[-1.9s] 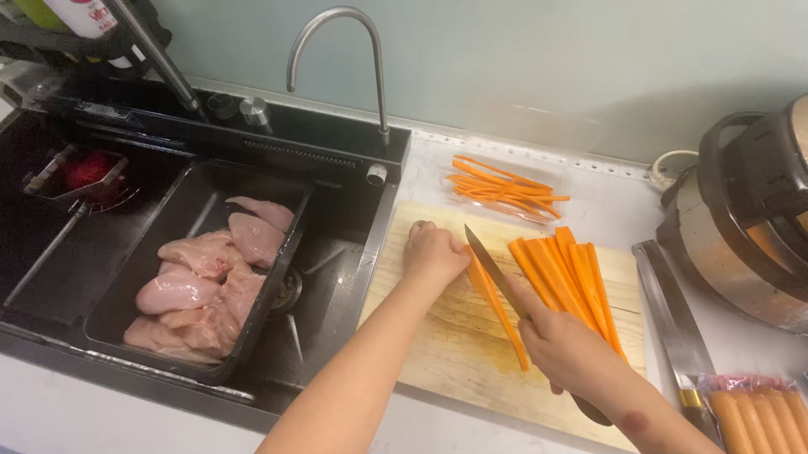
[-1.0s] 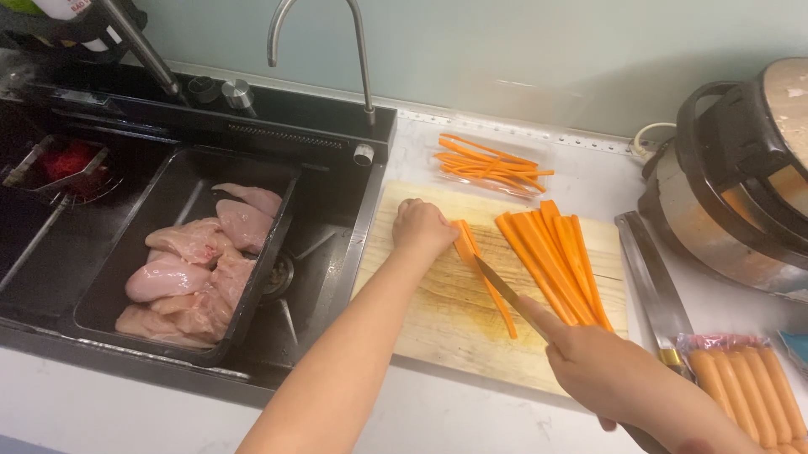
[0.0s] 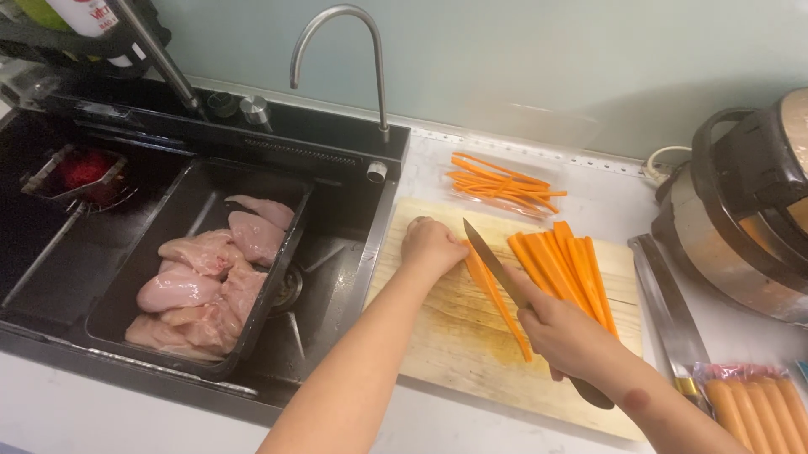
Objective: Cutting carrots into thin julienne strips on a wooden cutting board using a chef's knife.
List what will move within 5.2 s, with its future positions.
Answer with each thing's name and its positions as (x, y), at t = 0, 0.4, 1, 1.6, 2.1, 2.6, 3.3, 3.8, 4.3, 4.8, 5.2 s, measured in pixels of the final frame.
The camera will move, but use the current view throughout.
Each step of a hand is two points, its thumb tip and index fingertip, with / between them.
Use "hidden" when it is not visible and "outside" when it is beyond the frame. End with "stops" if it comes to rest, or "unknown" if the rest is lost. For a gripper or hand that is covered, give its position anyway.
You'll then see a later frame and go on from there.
dark-handled chef's knife: (521, 301) (513, 299) (563, 362) (516, 309) (518, 300) (616, 375) (639, 305) (647, 303) (647, 290) (632, 300) (556, 301)
narrow carrot slice: (495, 298) (494, 299) (496, 296) (495, 301) (496, 297) (502, 292) (512, 291) (532, 179) (534, 183) hidden hidden
long carrot slice: hidden hidden hidden hidden hidden hidden hidden hidden (584, 286) (508, 295) (503, 297)
left hand: (465, 250)/(455, 253) (467, 250)/(452, 252) (465, 247)/(453, 249) (459, 250)/(450, 254) (461, 250)/(455, 253) (467, 251)/(472, 236) (465, 262)/(470, 248) (509, 200)/(522, 164) (556, 261)/(575, 256) (484, 264)/(506, 263) (497, 312)/(493, 261)
right hand: (520, 311)/(506, 268) (513, 310)/(500, 268) (575, 374)/(541, 320) (514, 317)/(494, 270) (518, 303)/(491, 256) (635, 400)/(591, 351) (643, 328)/(629, 293) (646, 321)/(645, 296) (639, 300)/(641, 268) (626, 318)/(628, 275) (551, 315)/(547, 265)

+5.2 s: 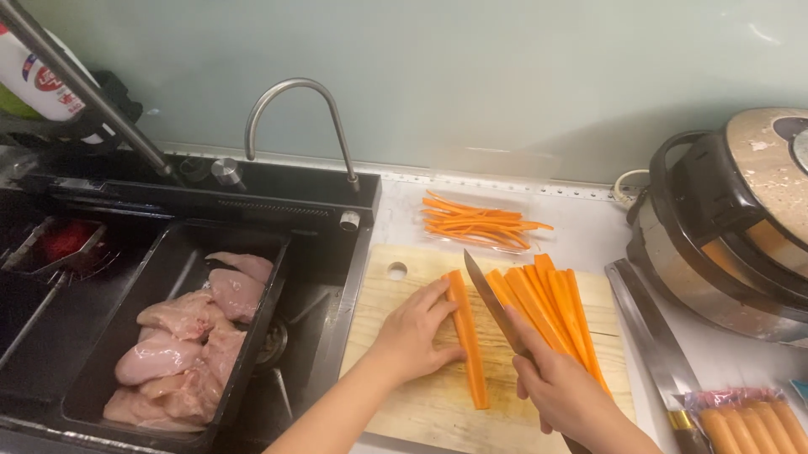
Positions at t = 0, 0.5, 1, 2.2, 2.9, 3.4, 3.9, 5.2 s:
dark-handled chef's knife: (518, 343) (498, 342) (500, 345) (519, 361) (481, 328) (522, 386) outside (485, 330)
left hand: (463, 356)/(456, 303) (469, 356)/(452, 300) (469, 355)/(452, 288) (466, 352)/(444, 296) (464, 358)/(439, 290) (466, 355)/(440, 296) (469, 356)/(441, 295) (466, 356)/(439, 287)
right hand: (512, 359)/(507, 305) (497, 356)/(485, 307) (500, 349)/(481, 302) (517, 373)/(502, 325) (478, 332)/(463, 286) (525, 392)/(495, 339) outside/(578, 439) (486, 335)/(466, 286)

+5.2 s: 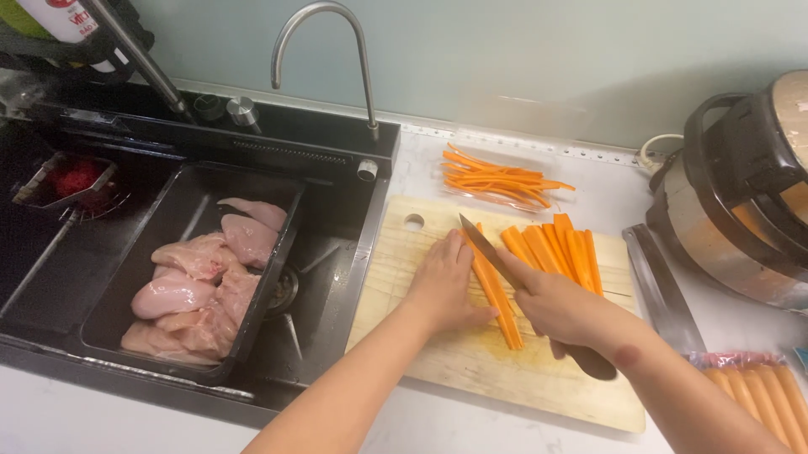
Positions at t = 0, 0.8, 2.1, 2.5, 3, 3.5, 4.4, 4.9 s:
dark-handled chef's knife: (519, 286) (614, 427) (511, 284) (551, 336) (607, 408) (571, 330) (523, 307) (569, 369)
left hand: (492, 314)/(468, 245) (497, 314)/(467, 247) (492, 313)/(465, 250) (493, 312)/(466, 252) (495, 310)/(466, 252) (462, 244)/(452, 244) (457, 242)/(442, 239) (462, 240)/(440, 235)
right hand: (522, 290)/(500, 243) outside/(588, 394) (512, 288)/(493, 242) (552, 339)/(526, 294) (633, 451)/(584, 384) (567, 342)/(548, 289) (519, 305)/(497, 256) (587, 389)/(554, 346)

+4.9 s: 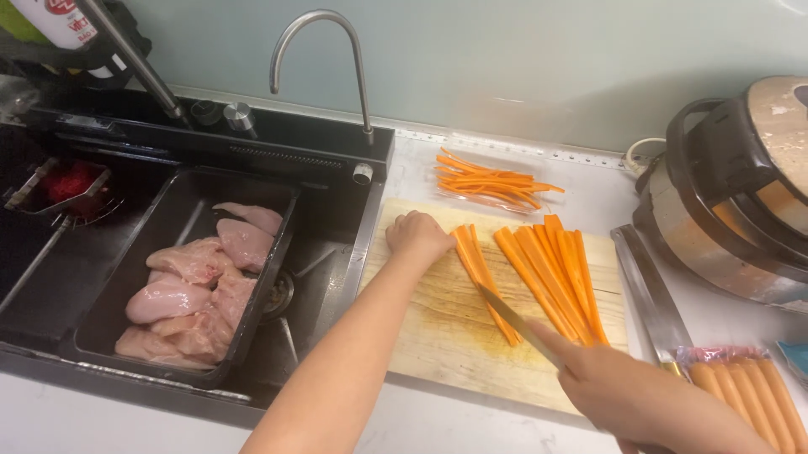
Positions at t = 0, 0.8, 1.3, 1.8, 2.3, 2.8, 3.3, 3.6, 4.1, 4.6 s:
dark-handled chef's knife: (561, 364) (605, 340) (619, 328) (609, 304) (613, 293) (616, 299) (534, 300) (518, 297) (521, 301) (569, 366)
long carrot slice: (485, 284) (492, 301) (476, 211) (511, 161) (507, 162) hidden hidden hidden hidden hidden
long carrot slice: hidden (533, 298) (533, 298) (533, 298) (543, 298) (513, 281) (483, 303) (485, 303) (485, 300) (488, 295)
left hand: (455, 241)/(434, 236) (447, 281)/(458, 266) (454, 208)/(469, 194) (509, 194)/(506, 169) (516, 255)/(534, 240) (503, 252)/(511, 251) (489, 318)/(462, 244) (490, 324)/(459, 242) stops
right hand: (578, 383)/(546, 342) (610, 366)/(592, 323) (627, 339)/(617, 313) (611, 326)/(606, 294) (610, 311)/(610, 282) (614, 315)/(613, 279) (532, 312)/(524, 263) (524, 309)/(508, 263) (522, 303)/(500, 257) (591, 396)/(567, 353)

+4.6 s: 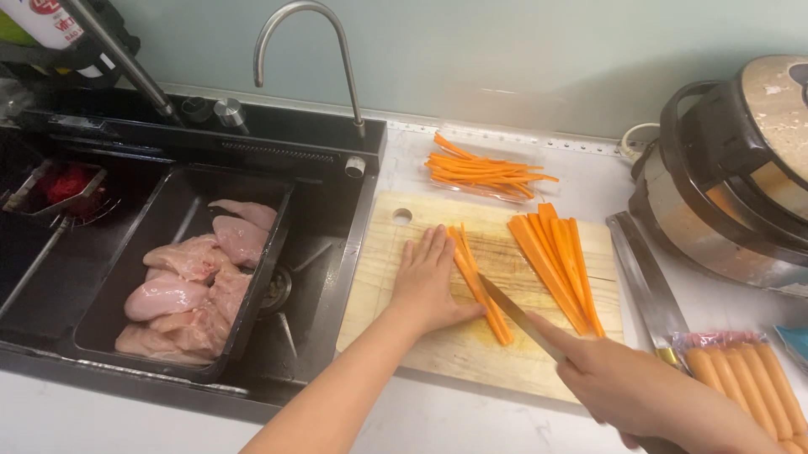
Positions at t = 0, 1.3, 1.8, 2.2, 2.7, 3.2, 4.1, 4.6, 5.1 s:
dark-handled chef's knife: (557, 354) (498, 278) (502, 279) (540, 329) (612, 415) (516, 285) (535, 330) (593, 401) (535, 299)
right hand: (577, 382)/(555, 341) (499, 287)/(483, 243) (502, 281)/(483, 239) (547, 334)/(513, 287) (635, 431)/(594, 386) (512, 292)/(498, 250) (543, 334)/(509, 283) (610, 418)/(569, 366) (531, 309)/(507, 265)

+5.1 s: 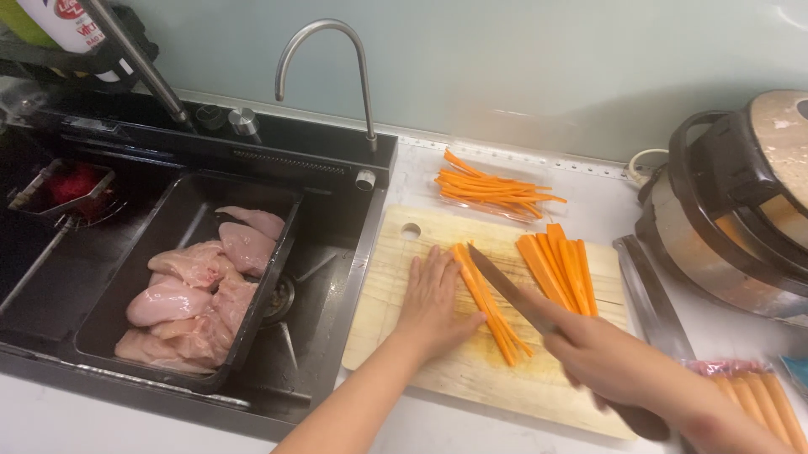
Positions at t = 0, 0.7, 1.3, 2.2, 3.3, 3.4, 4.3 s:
dark-handled chef's knife: (547, 327) (515, 312) (568, 380) (624, 347) (507, 318) (505, 317) (522, 328)
left hand: (484, 322)/(453, 258) (480, 316)/(455, 260) (485, 312)/(455, 257) (449, 271)/(461, 242) (447, 263)/(437, 265) stops
right hand: (542, 337)/(518, 290) (511, 311)/(483, 267) (578, 385)/(537, 335) (629, 366)/(603, 316) (511, 328)/(496, 285) (511, 329)/(495, 285) (527, 331)/(493, 279)

